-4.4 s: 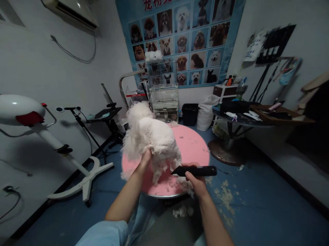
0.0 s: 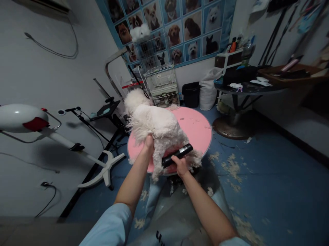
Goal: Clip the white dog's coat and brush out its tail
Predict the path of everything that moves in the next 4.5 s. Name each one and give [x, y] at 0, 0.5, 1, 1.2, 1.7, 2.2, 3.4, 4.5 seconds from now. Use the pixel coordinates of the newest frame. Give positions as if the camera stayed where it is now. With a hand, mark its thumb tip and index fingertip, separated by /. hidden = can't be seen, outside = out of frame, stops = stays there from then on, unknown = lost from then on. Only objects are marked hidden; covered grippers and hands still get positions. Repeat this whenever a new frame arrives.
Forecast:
black electric hair clipper: [177, 155] [176, 166] [188, 172] [203, 167] [200, 159] [171, 162] [165, 160] [196, 160]
right hand: [173, 157]/[174, 155] [172, 166]/[174, 163] [181, 170]/[181, 168] [192, 165]/[194, 160] [185, 154]/[190, 147] [169, 162]/[169, 153] [168, 158]/[165, 151] [187, 157]/[189, 150]

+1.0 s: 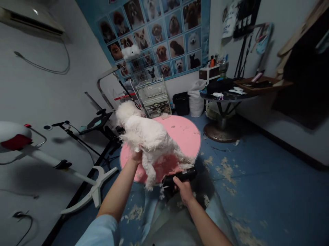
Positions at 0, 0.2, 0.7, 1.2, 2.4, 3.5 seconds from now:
black electric hair clipper: [180, 177] [192, 170] [188, 162] [162, 169] [157, 167] [185, 163]
right hand: [173, 176]/[173, 174] [182, 170]/[184, 164] [175, 159]/[179, 152] [161, 169]/[160, 160] [160, 165]/[157, 159] [177, 162]/[178, 155]

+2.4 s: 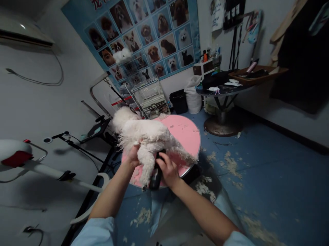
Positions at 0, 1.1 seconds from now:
black electric hair clipper: [157, 172] [184, 166]
left hand: [143, 141]/[148, 143] [140, 147]/[144, 149]
right hand: [160, 169]/[156, 163] [177, 165]/[177, 157]

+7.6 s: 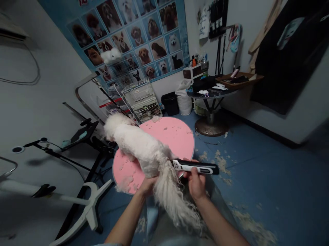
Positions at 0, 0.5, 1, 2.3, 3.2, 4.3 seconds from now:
black electric hair clipper: [195, 167] [157, 187] [147, 193] [156, 189] [152, 188] [158, 163]
right hand: [193, 166]/[191, 162] [151, 184]/[150, 179] [143, 199]/[146, 193] [154, 180]/[150, 171] [152, 177]/[147, 169] [163, 167]/[159, 160]

